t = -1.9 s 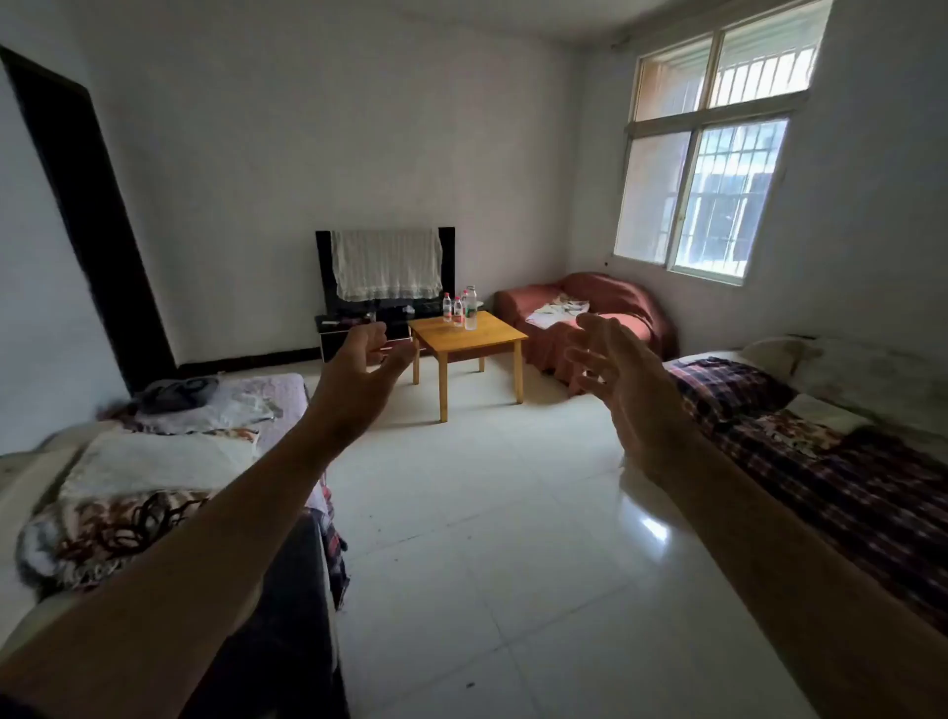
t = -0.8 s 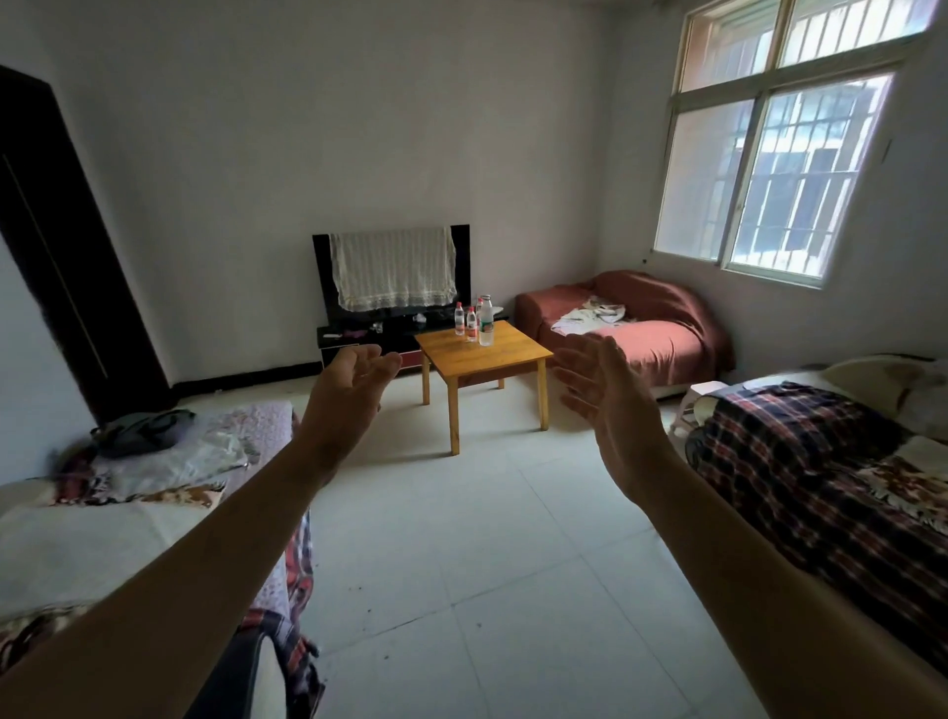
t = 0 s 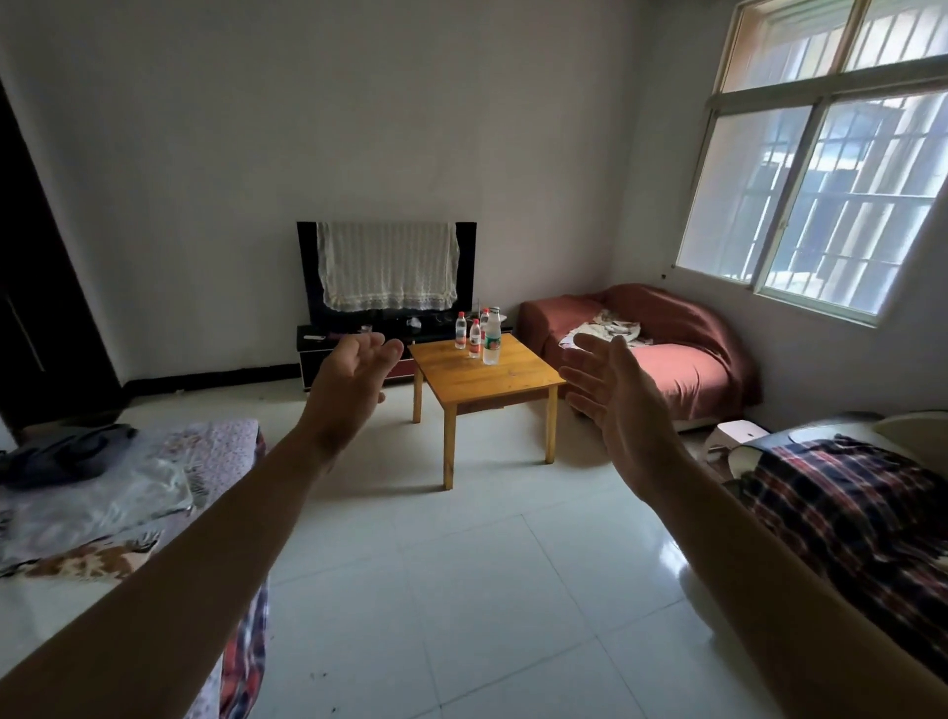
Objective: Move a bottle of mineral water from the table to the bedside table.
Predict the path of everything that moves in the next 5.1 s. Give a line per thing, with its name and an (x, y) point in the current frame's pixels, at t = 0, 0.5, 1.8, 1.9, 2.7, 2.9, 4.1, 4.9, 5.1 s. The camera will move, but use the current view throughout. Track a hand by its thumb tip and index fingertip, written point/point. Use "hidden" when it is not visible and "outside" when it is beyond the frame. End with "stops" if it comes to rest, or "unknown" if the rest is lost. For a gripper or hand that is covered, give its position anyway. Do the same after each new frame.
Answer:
left hand: (397, 338)/(383, 333) (437, 301)/(427, 302) (405, 249)/(401, 253) (401, 248)/(398, 251) (376, 235)/(375, 239) (368, 226)/(370, 232) (420, 228)/(423, 233) (465, 265)/(469, 270) (466, 275)/(470, 279)
right hand: (613, 337)/(573, 336) (573, 302)/(550, 300) (469, 246)/(460, 249) (463, 246)/(453, 248) (424, 237)/(418, 240) (416, 233)/(410, 235) (450, 234)/(447, 236) (473, 265)/(476, 270) (472, 276)/(475, 282)

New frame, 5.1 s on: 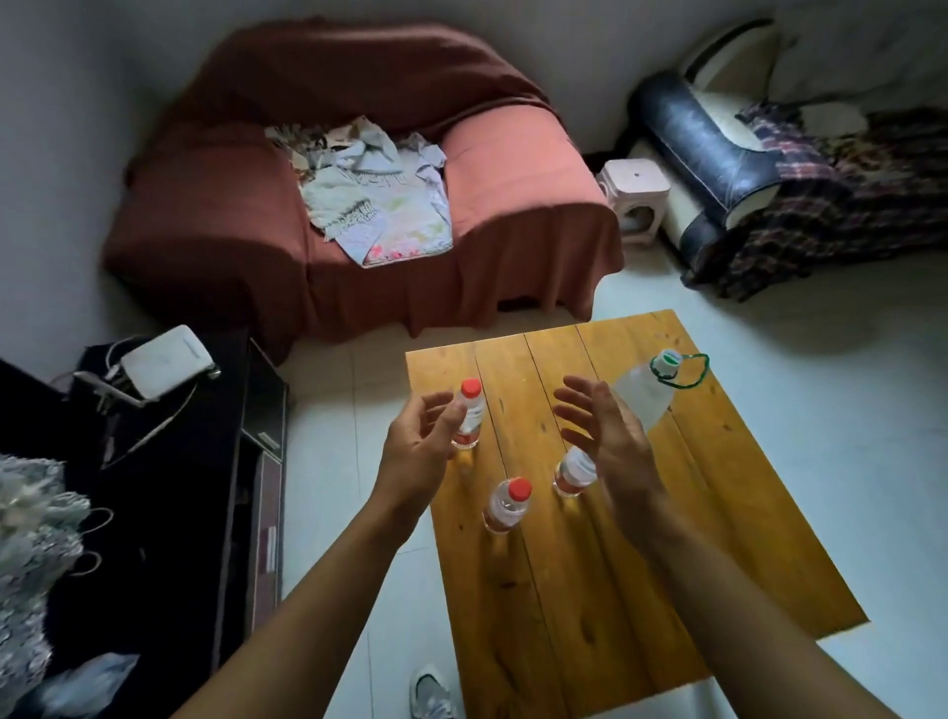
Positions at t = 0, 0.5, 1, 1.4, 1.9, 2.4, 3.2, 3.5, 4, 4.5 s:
small red-capped water bottle: (507, 506) (507, 506) (507, 506) (511, 502) (491, 426) (428, 321) (484, 242) (451, 283) hidden hidden
left hand: (460, 399)/(455, 388) (484, 455)/(476, 438) (508, 524)/(499, 477) (516, 518)/(500, 477) (499, 441)/(480, 400) (427, 337)/(409, 287) (509, 259)/(470, 188) (484, 307)/(407, 227) unknown
right hand: (595, 382)/(563, 378) (565, 453)/(550, 447) (520, 520)/(531, 482) (504, 517)/(517, 478) (486, 443)/(497, 396) (424, 339)/(434, 277) (520, 252)/(495, 175) (502, 299)/(454, 164) unknown

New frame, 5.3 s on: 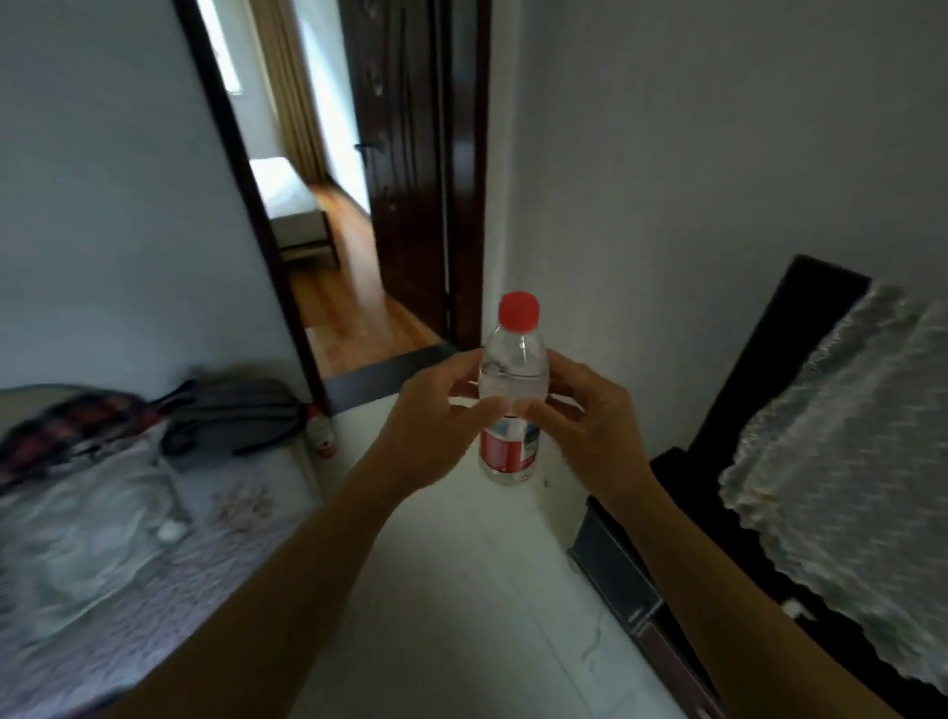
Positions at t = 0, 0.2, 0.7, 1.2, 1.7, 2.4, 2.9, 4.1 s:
small red-capped water bottle: (512, 388) (364, 393) outside outside outside hidden hidden hidden
left hand: (507, 393)/(511, 360) (351, 402)/(353, 361) outside outside outside unknown
right hand: (515, 400)/(525, 351) (372, 406)/(376, 354) outside outside outside unknown

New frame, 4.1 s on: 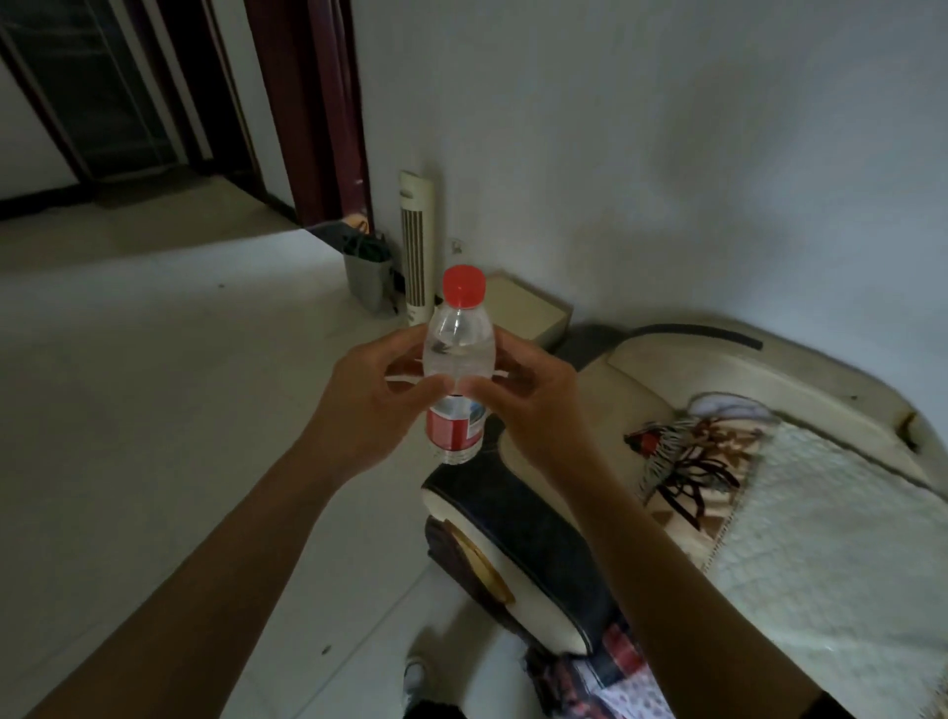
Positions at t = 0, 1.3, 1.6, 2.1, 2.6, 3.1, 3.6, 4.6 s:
small red-capped water bottle: (459, 365) (383, 162) (424, 155) (457, 152) (482, 180) (498, 227) (501, 251) (500, 259)
left hand: (450, 377)/(454, 332) (378, 165)/(385, 142) (419, 160)/(429, 144) (451, 148)/(463, 148) (474, 173)/(486, 176) (491, 218)/(501, 213) (495, 242)/(503, 240) (494, 254)/(500, 249)
right hand: (468, 381)/(476, 344) (391, 179)/(411, 163) (424, 165)/(441, 151) (455, 158)/(473, 158) (476, 181)/(493, 184) (491, 231)/(506, 228) (494, 254)/(509, 252) (493, 261)/(507, 258)

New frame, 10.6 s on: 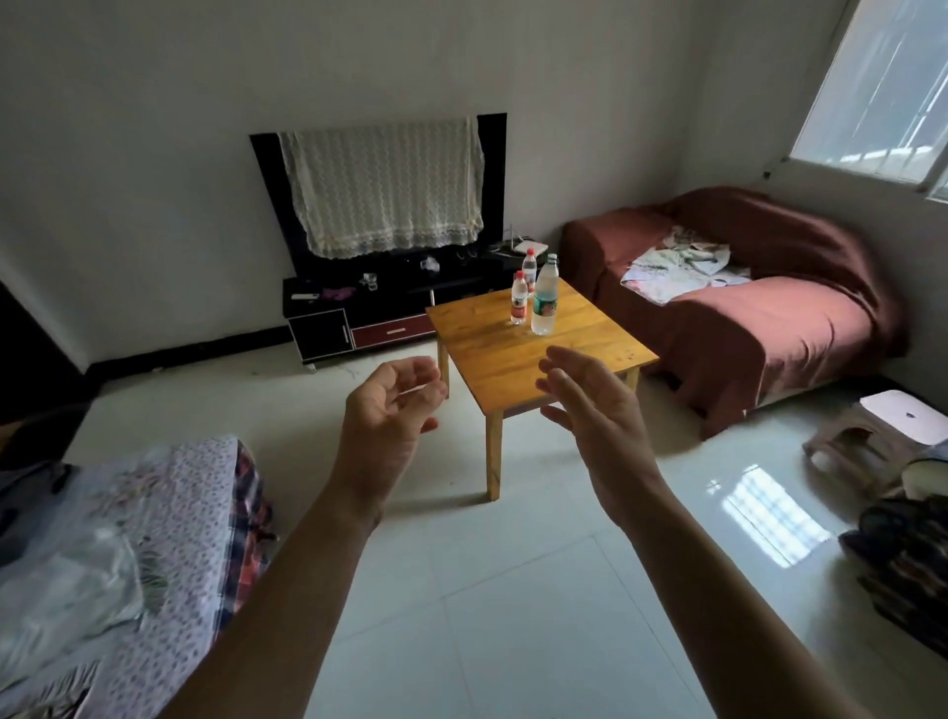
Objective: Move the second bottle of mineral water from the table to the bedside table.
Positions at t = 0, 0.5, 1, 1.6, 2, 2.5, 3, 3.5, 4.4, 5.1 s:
small red-capped water bottle: (518, 298) (518, 298) (518, 298) (518, 298) (518, 298) (518, 298) (518, 298) (518, 298) (521, 296) (525, 244)
left hand: (439, 385)/(439, 368) (420, 262)/(420, 256) (426, 224)/(427, 221) (433, 192)/(433, 191) (431, 188)/(433, 184) (448, 183)/(451, 185) (485, 189)/(488, 189) (503, 234)/(507, 233) (516, 291)/(526, 284) (520, 238)/(530, 232)
right hand: (551, 370)/(546, 347) (491, 255)/(489, 245) (479, 225)/(477, 219) (478, 192)/(476, 186) (466, 183)/(470, 181) (482, 189)/(486, 187) (515, 197)/(520, 196) (519, 240)/(527, 241) (513, 292)/(528, 290) (517, 240)/(533, 234)

